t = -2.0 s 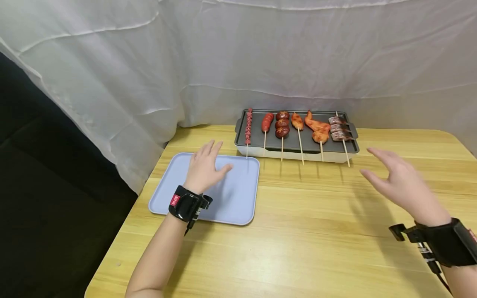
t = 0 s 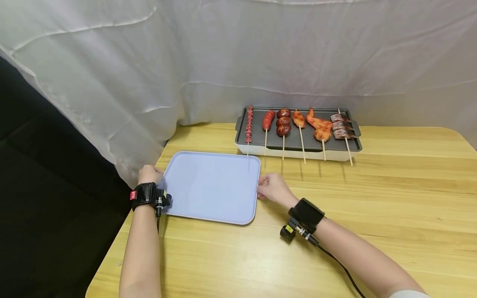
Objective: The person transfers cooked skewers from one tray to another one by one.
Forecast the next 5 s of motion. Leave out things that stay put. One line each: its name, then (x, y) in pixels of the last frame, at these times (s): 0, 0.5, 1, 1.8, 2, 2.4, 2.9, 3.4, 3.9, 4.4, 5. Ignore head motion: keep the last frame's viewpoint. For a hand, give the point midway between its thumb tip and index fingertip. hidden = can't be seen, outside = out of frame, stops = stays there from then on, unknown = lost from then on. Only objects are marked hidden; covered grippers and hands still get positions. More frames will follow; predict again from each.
light blue plastic tray: (208, 187) (208, 187) (208, 187) (220, 189) (223, 190) (234, 191) (249, 193) (265, 195) (278, 197) (290, 198) (296, 199)
left hand: (158, 176) (156, 177) (155, 176) (166, 180) (171, 181) (181, 181) (195, 183) (209, 184) (221, 187) (231, 187) (236, 188)
right hand: (255, 187) (255, 188) (255, 188) (267, 191) (272, 191) (283, 192) (300, 194) (317, 197) (331, 200) (343, 202) (350, 203)

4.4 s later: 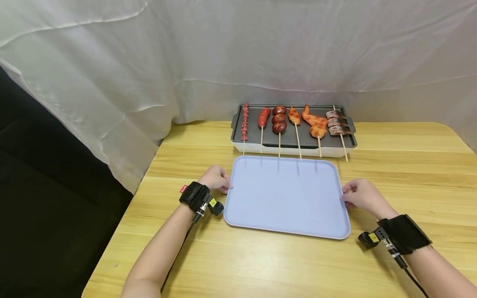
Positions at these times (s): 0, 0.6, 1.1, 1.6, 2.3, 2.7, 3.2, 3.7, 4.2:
right hand: (339, 198) (345, 199) (348, 199) (348, 199) (348, 152) (339, 153) (339, 154) (338, 154) (340, 150)

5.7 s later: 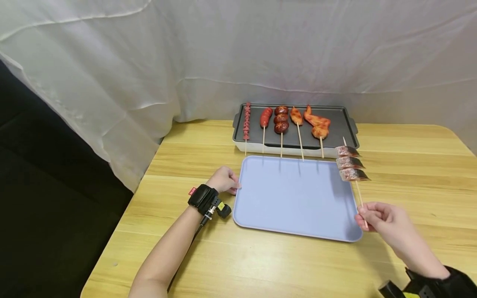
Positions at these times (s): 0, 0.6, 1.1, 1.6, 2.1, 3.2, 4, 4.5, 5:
silver fish pieces skewer: (351, 164) (345, 185) (343, 191) stops
right hand: (356, 210) (349, 236) (346, 239) (341, 239) (341, 242) (347, 228) (341, 157) (325, 149) (319, 151)

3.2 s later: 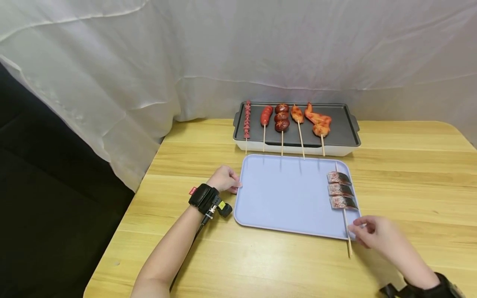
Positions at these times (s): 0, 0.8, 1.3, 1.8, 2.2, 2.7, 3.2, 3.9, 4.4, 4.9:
large bent chicken wing skewer: (320, 121) (320, 121) (320, 121) (320, 121) (320, 120) (320, 121) (320, 121) (325, 125) (329, 134) (337, 152)
right hand: (348, 227) (342, 156) (325, 148) (319, 150) (318, 150) (318, 150) (320, 148) (327, 152) (332, 167) (340, 189)

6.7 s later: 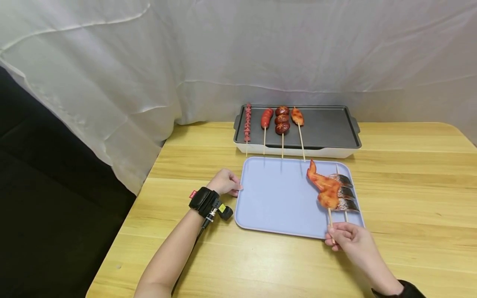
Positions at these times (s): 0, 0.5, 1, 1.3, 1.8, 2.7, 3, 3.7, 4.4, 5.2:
large bent chicken wing skewer: (326, 187) (322, 189) (318, 191) stops
right hand: (326, 229) (322, 232) (318, 236) (317, 239) (317, 240) (318, 211) (314, 182) (305, 155) (298, 151) (297, 151)

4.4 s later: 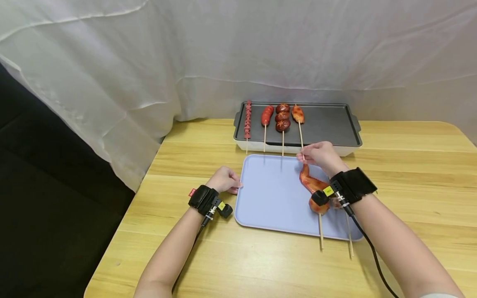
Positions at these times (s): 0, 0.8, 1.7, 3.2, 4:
small oval chicken wing skewer: (298, 114) (298, 115) (298, 117) (298, 162) (293, 172)
right hand: (298, 149) (297, 149) (298, 160) (296, 223) (289, 228)

